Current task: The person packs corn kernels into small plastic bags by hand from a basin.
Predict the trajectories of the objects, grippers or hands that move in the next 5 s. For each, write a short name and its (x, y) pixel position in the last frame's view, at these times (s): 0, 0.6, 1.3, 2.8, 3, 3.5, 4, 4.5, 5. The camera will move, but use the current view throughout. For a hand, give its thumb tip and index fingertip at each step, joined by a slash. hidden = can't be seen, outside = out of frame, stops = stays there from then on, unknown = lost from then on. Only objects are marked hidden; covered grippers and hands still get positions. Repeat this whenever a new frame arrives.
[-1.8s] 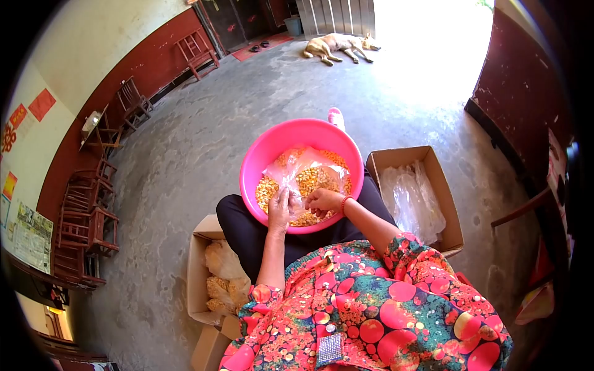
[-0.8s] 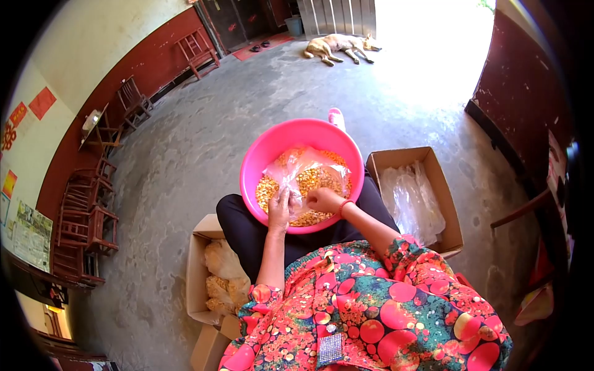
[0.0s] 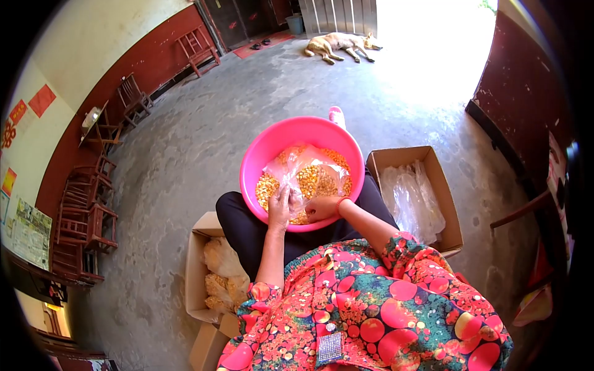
right hand: (311, 220)/(313, 217) (305, 206)/(308, 210) (309, 199)/(306, 202) (315, 211)/(317, 208) (310, 220)/(313, 217) (307, 203)/(312, 210) (311, 187)/(313, 193) (316, 204)/(319, 205) (320, 209)/(321, 206)

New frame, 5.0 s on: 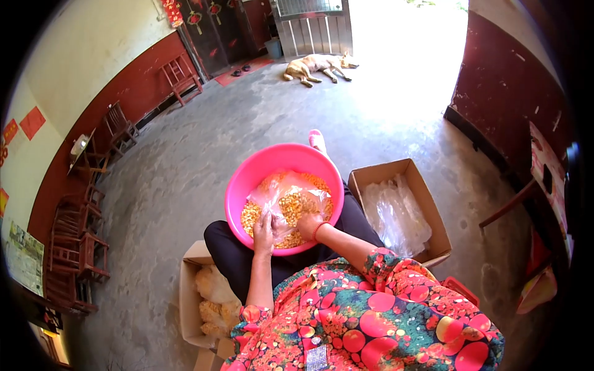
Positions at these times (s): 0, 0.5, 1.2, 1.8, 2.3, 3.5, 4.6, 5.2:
left hand: (267, 214)/(274, 218) (268, 213)/(274, 218) (268, 214)/(274, 218) (268, 214)/(274, 216) (268, 213)/(274, 216) (393, 338)/(412, 319) (387, 247)/(383, 257) (362, 229)/(371, 240)
right hand: (304, 232)/(305, 229) (296, 238)/(298, 237) (284, 207)/(284, 208) (304, 210)/(303, 211) stops

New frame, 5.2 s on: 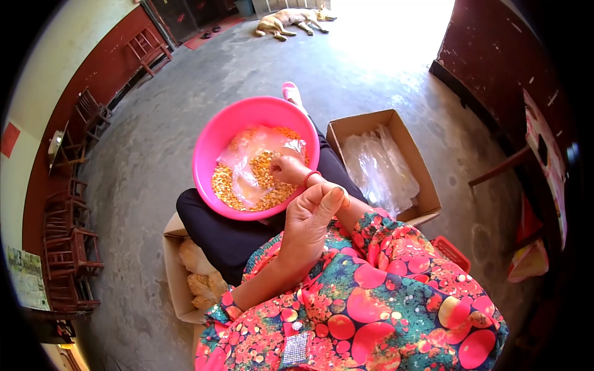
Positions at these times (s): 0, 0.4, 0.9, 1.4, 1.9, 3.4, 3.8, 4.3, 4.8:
clear plastic bag: (256, 156) (256, 155) (256, 155) (254, 150) (245, 157) (241, 154) (244, 155) (237, 158) (242, 159)
left hand: (334, 190)/(346, 203) (332, 183)/(344, 191) (338, 186)/(342, 188) (260, 171)/(270, 195) (251, 192)/(231, 182) (228, 169)/(228, 165) (247, 181)/(248, 177) (220, 179)/(225, 179) (239, 173)/(246, 174)
right hand: (278, 172)/(273, 171) (275, 173)/(273, 172) (277, 172)/(274, 171) (276, 171)/(275, 171) (281, 155)/(280, 146) (281, 141)/(275, 125) (280, 122)/(270, 109) (256, 178)/(254, 175) (269, 133)/(269, 134)

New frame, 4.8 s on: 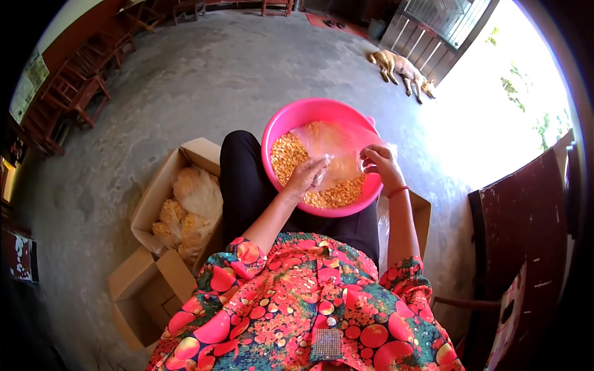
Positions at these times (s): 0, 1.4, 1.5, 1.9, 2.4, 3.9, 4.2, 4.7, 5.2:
left hand: (325, 162)/(328, 167) (312, 156)/(317, 163) stops
right hand: (369, 153)/(365, 153) (336, 177)/(336, 187) (342, 166)/(339, 177) (340, 170)/(336, 177) (341, 149)/(332, 152) (327, 194)/(319, 185) (340, 174)/(333, 173) (340, 150)/(332, 152) (308, 196)/(308, 189)

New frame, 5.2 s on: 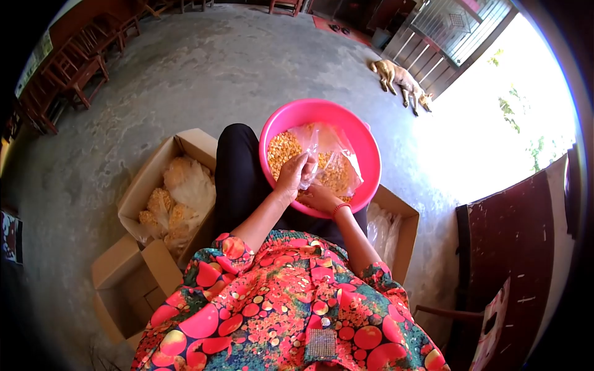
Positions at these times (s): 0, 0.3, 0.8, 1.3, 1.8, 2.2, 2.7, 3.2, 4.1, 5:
right hand: (300, 195)/(301, 189) (301, 198)/(304, 199) (313, 187)/(312, 194) (328, 176)/(322, 178) (337, 146)/(334, 141) (313, 192)/(309, 197) (304, 201)/(305, 197) (310, 192)/(308, 195) (327, 148)/(326, 143) (299, 197)/(300, 193)

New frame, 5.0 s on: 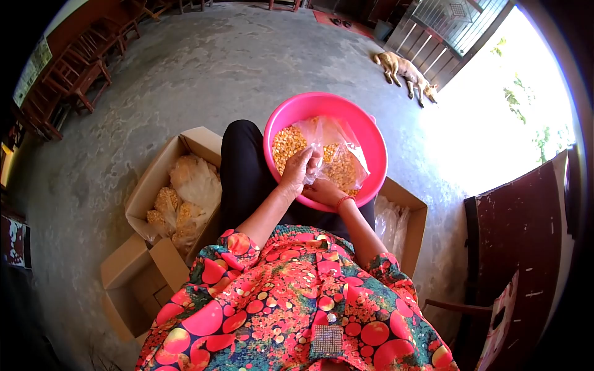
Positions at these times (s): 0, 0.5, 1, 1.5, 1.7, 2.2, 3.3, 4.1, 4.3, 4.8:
right hand: (305, 192)/(306, 188) (306, 192)/(308, 192) (321, 177)/(316, 183) (327, 171)/(325, 179) (342, 145)/(336, 149) (314, 188)/(314, 191) (322, 179)/(320, 182) (342, 149)/(340, 149) (318, 188)/(315, 189) (313, 198)/(313, 195)

